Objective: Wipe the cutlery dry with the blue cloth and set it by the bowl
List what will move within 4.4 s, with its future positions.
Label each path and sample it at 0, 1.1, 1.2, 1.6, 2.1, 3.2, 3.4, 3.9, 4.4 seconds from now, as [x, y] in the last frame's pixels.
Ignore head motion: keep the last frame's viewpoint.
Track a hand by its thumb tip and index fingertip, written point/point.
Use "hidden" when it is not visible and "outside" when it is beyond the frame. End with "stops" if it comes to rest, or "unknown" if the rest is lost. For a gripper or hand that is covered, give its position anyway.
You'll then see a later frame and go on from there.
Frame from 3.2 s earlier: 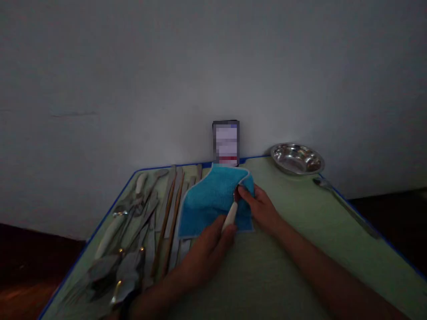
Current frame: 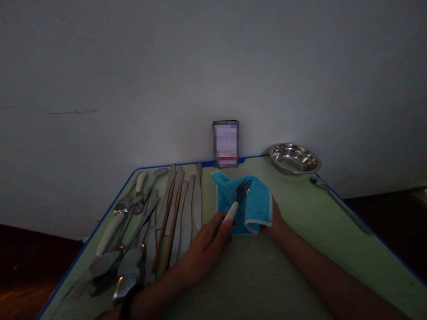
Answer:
blue cloth: [245, 203] [239, 198] [239, 199] [246, 198] [242, 199] [240, 207] [242, 206] [237, 209] [240, 205]
left hand: [232, 223]/[236, 232] [234, 224]/[235, 233] [235, 226]/[236, 236] [236, 228]/[238, 237] [232, 223]/[236, 234] [236, 227]/[238, 231] [238, 231]/[242, 234] [234, 224]/[239, 224] [240, 229]/[236, 244]
right hand: [248, 192]/[244, 194] [242, 196]/[239, 190] [246, 190]/[241, 191] [259, 183]/[253, 197] [257, 182]/[254, 192] [242, 191]/[240, 196] [249, 184]/[247, 200] [238, 196]/[233, 193] [250, 181]/[246, 196]

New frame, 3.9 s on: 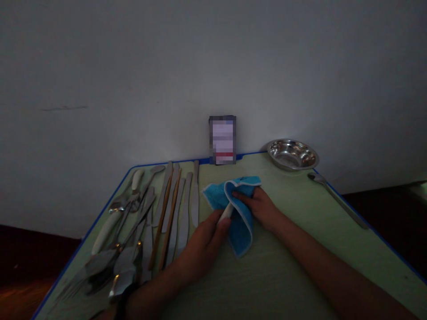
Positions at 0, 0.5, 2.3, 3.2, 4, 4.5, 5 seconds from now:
blue cloth: [234, 206] [237, 201] hidden [241, 202] stops
left hand: [230, 221]/[236, 221] [236, 226]/[233, 241] [229, 221]/[230, 237] [230, 222]/[233, 233] [231, 223]/[232, 234] stops
right hand: [235, 192]/[230, 190] [247, 178]/[243, 193] unknown

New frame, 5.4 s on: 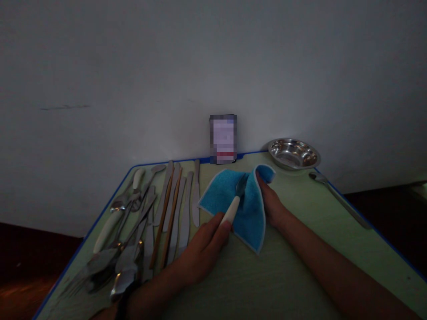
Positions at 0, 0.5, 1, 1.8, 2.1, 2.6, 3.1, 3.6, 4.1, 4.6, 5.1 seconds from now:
blue cloth: [240, 203] [240, 203] [240, 203] [238, 206] [237, 205] [238, 206] [240, 207] [239, 207] [238, 204] [240, 205] [232, 211]
left hand: [230, 223]/[232, 236] [230, 222]/[232, 233] [230, 221]/[231, 234] [233, 223]/[235, 237] [232, 223]/[234, 236] [233, 224]/[234, 236] [234, 226]/[237, 236] [234, 225]/[237, 236] [232, 225]/[236, 236] [234, 230]/[238, 240] [229, 222]/[234, 227]
right hand: [254, 172]/[242, 181] [252, 173]/[240, 177] [251, 174]/[240, 179] [240, 188]/[236, 186] [239, 189]/[235, 187] [240, 189]/[236, 188] [241, 186]/[238, 186] [240, 186]/[238, 186] [243, 184]/[238, 184] [248, 178]/[242, 189] [233, 200]/[231, 194]

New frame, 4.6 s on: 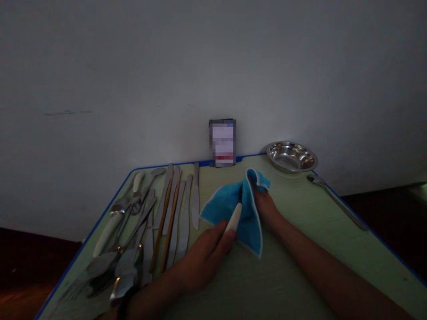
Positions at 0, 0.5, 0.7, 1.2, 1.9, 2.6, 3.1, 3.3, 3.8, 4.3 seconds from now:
blue cloth: [239, 207] [231, 214] [234, 214] [245, 221] [251, 224] [257, 227] [261, 228] [272, 221] [256, 234] [239, 220]
white-handled fork: [237, 212] [229, 206] [235, 206] [233, 214] [241, 224] [237, 219] [240, 218] [242, 214] [237, 220] [240, 188]
left hand: [233, 232]/[237, 243] [228, 225]/[233, 229] [234, 227]/[236, 234] [216, 215]/[219, 208] [218, 217]/[224, 216] [220, 214]/[226, 214] [217, 214]/[224, 212] [217, 212]/[223, 211] [216, 212]/[221, 213] [215, 228]/[217, 226]
right hand: [247, 181]/[240, 191] [232, 202]/[230, 197] [241, 186]/[234, 191] [236, 216]/[229, 215] unknown

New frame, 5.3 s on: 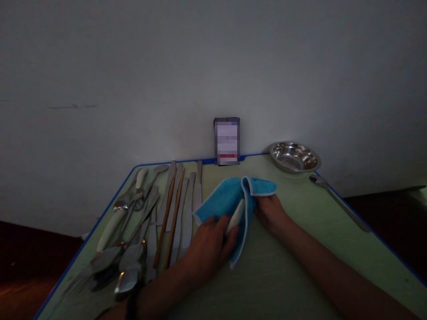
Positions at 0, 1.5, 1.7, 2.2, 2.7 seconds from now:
blue cloth: [234, 206] [242, 207] [242, 208] [248, 205] [248, 207]
white-handled fork: [238, 212] [234, 211] [233, 215] [232, 203] [233, 205]
left hand: [237, 231]/[235, 236] [234, 225]/[238, 227] [237, 227]/[240, 226] [232, 222]/[237, 225] [232, 223]/[236, 228]
right hand: [249, 187]/[248, 185] [244, 196]/[242, 188] [245, 191]/[242, 189] [257, 176]/[251, 184] [258, 178]/[250, 183]

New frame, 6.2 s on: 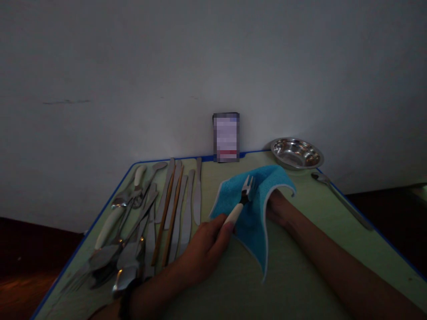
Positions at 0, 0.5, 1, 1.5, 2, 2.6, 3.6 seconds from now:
white-handled fork: [237, 211] [240, 220] [237, 217] [235, 219] [230, 205] [235, 208] [236, 215]
left hand: [233, 224]/[234, 238] [239, 233]/[237, 242] [236, 227]/[236, 240] [236, 227]/[238, 238] [228, 218]/[230, 234] [231, 220]/[234, 235] [228, 221]/[226, 245]

